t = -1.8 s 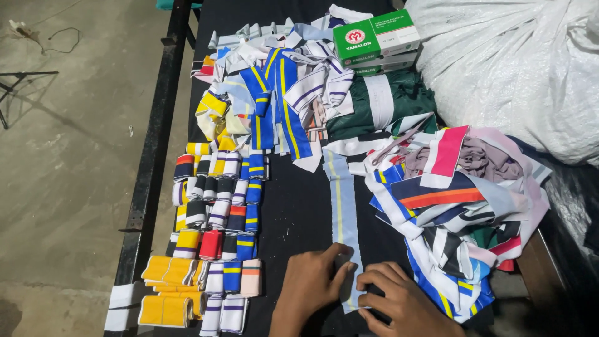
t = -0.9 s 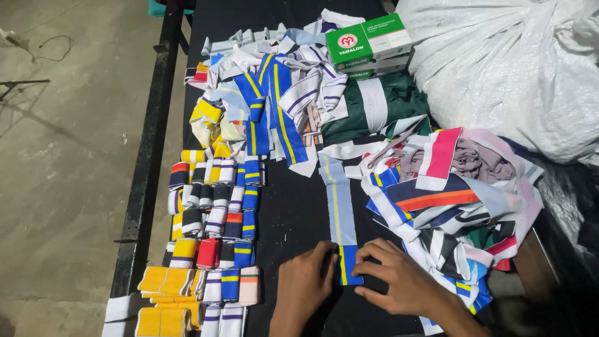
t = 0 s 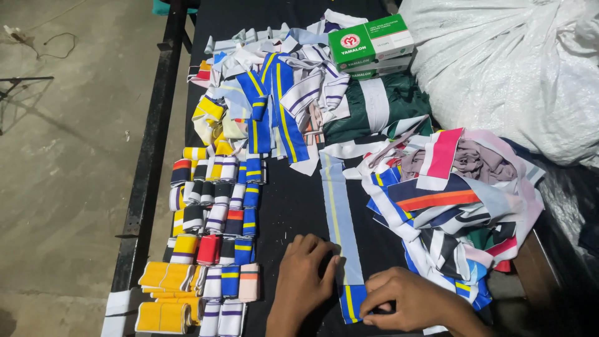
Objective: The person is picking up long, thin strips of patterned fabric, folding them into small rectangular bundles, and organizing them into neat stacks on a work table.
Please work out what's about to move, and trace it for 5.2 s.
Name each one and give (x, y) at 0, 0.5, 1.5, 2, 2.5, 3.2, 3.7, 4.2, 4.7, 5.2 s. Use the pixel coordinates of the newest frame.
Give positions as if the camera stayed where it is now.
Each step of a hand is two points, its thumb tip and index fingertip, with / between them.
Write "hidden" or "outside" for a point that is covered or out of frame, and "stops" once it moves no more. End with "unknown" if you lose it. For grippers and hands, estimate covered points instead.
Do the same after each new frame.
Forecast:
blue fabric strip with yellow stripe: (341, 239) (338, 219) (339, 220) (342, 233) (340, 215) (341, 214) (337, 236) (336, 226) stops
left hand: (337, 256)/(335, 250) (324, 245)/(325, 230) (326, 251)/(333, 242) (329, 252)/(333, 248) (317, 243)/(320, 232) (355, 275)/(345, 255) (353, 302)/(350, 298) (314, 245)/(312, 242) (322, 247)/(324, 240) (329, 247)/(324, 237)
right hand: (365, 320)/(362, 320) (363, 252)/(357, 219) (358, 278)/(357, 275) (363, 303)/(364, 308) (368, 253)/(362, 230) (358, 268)/(355, 264) (364, 295)/(362, 295) (370, 261)/(367, 259) (357, 270)/(361, 268) (352, 265)/(348, 258)

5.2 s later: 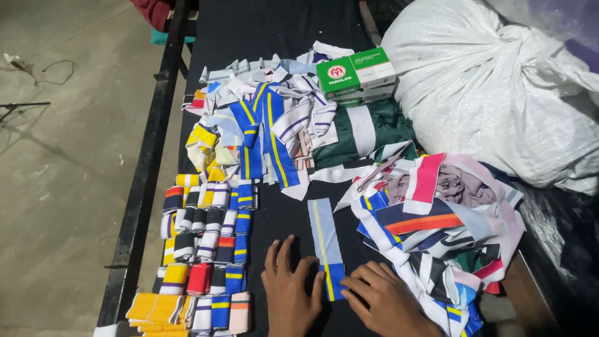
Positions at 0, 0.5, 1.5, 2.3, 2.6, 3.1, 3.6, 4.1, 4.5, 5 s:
blue fabric strip with yellow stripe: (327, 250) (325, 250) (329, 266) (326, 249) (326, 248) (326, 251) (327, 251) (329, 250) (331, 251) (334, 283)
left hand: (320, 272)/(315, 261) (318, 269)/(316, 266) (315, 273)/(320, 263) (314, 270)/(316, 259) (311, 269)/(314, 254) (304, 269)/(308, 258) (302, 268)/(305, 255) (313, 262)/(317, 241) (314, 270)/(319, 252) (333, 275)/(334, 272)
right hand: (344, 290)/(340, 283) (345, 292)/(341, 281) (345, 313)/(345, 310) (348, 281)/(344, 272) (347, 283)/(348, 275) (340, 285)/(338, 280) (340, 242)/(338, 222) (343, 267)/(336, 259) (343, 265)/(336, 259) (342, 286)/(338, 274)

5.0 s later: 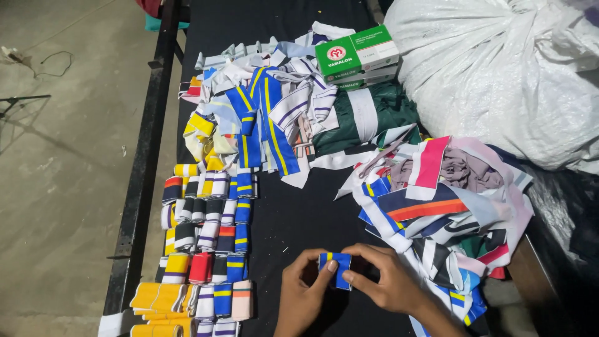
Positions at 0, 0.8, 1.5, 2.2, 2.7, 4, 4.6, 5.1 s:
blue fabric strip with yellow stripe: (335, 270) (338, 267) (342, 271) (335, 254) (234, 187) stops
blue fabric strip with yellow stripe: (242, 107) (242, 107) (242, 107) (242, 107) (242, 107) (241, 108) (254, 151) (274, 170)
left hand: (334, 261)/(336, 259) (333, 268)/(336, 260) (328, 275)/(342, 268) (333, 262)/(328, 240) (322, 254)/(321, 231) (319, 251)/(324, 237) (288, 235)/(294, 228) (291, 243)/(292, 236)
right hand: (343, 272)/(339, 260) (349, 266)/(338, 257) (353, 261)/(338, 258) (345, 254)/(337, 244) (232, 186)/(225, 180) (252, 142)/(252, 140) (310, 234)/(298, 227) (302, 226)/(303, 216)

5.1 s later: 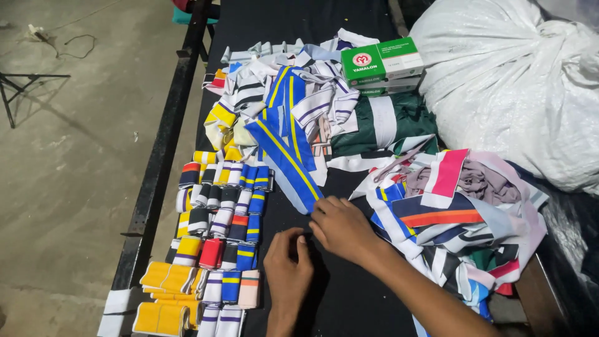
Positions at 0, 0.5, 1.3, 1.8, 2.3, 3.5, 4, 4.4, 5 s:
blue fabric strip with yellow stripe: (290, 167) (298, 184) (322, 230) (335, 229) (349, 234) (331, 248) (328, 252) stops
left hand: (301, 239)/(303, 233) (315, 246)/(315, 226) (316, 245)/(316, 226) (321, 225)/(320, 223) (337, 188)/(344, 185) (333, 318)/(335, 305) (337, 332)/(344, 318) (334, 324)/(342, 317) (339, 325)/(333, 322)
right hand: (311, 224)/(313, 214) (302, 198)/(302, 191) (341, 248)/(336, 240) (332, 318)/(348, 316) (336, 319)/(357, 327) (355, 331)/(358, 316) outside/(354, 328) (355, 314)/(355, 311) (351, 324)/(348, 306)

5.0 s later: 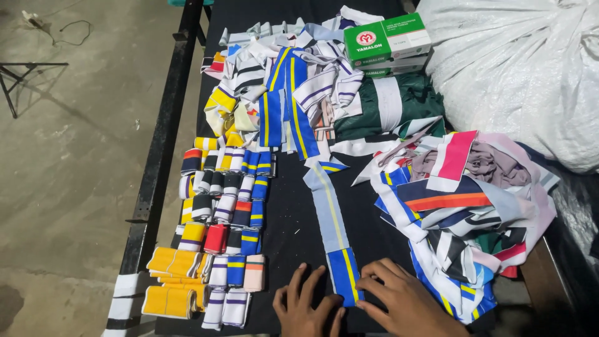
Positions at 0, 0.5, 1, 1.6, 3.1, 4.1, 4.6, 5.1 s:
blue fabric strip with yellow stripe: (333, 234) (333, 236) (333, 237) (332, 235) (329, 221) stops
left hand: (346, 307)/(340, 303) (350, 313)/(347, 306) (353, 310)/(344, 309) (342, 311)/(346, 310) (339, 293)/(338, 268) (327, 274)/(320, 251) (323, 278)/(327, 257) (324, 279)/(329, 256)
right hand: (358, 306)/(355, 288) (360, 312)/(356, 308) (357, 314)/(356, 307) (361, 307)/(358, 301) (354, 279)/(351, 273) (358, 261)/(352, 240) (359, 262)/(350, 251) (353, 270)/(351, 266)

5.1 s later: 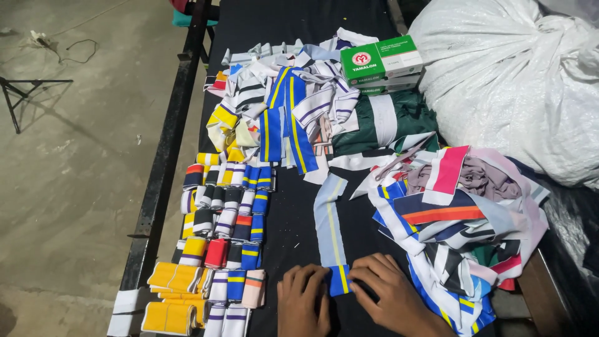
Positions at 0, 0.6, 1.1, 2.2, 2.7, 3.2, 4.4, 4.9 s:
left hand: (323, 293)/(328, 269) (325, 308)/(334, 281) (316, 290)/(319, 271) (319, 288)/(323, 268) (323, 283)/(323, 267) (313, 303)/(327, 272) (315, 298)/(321, 265) (315, 296)/(327, 269)
right hand: (351, 283)/(349, 279) (344, 296)/(343, 293) (355, 273)/(351, 263) (366, 280)/(356, 280) (365, 277)/(358, 274) (349, 283)/(345, 280) (349, 262)/(347, 253) (355, 273)/(346, 256)

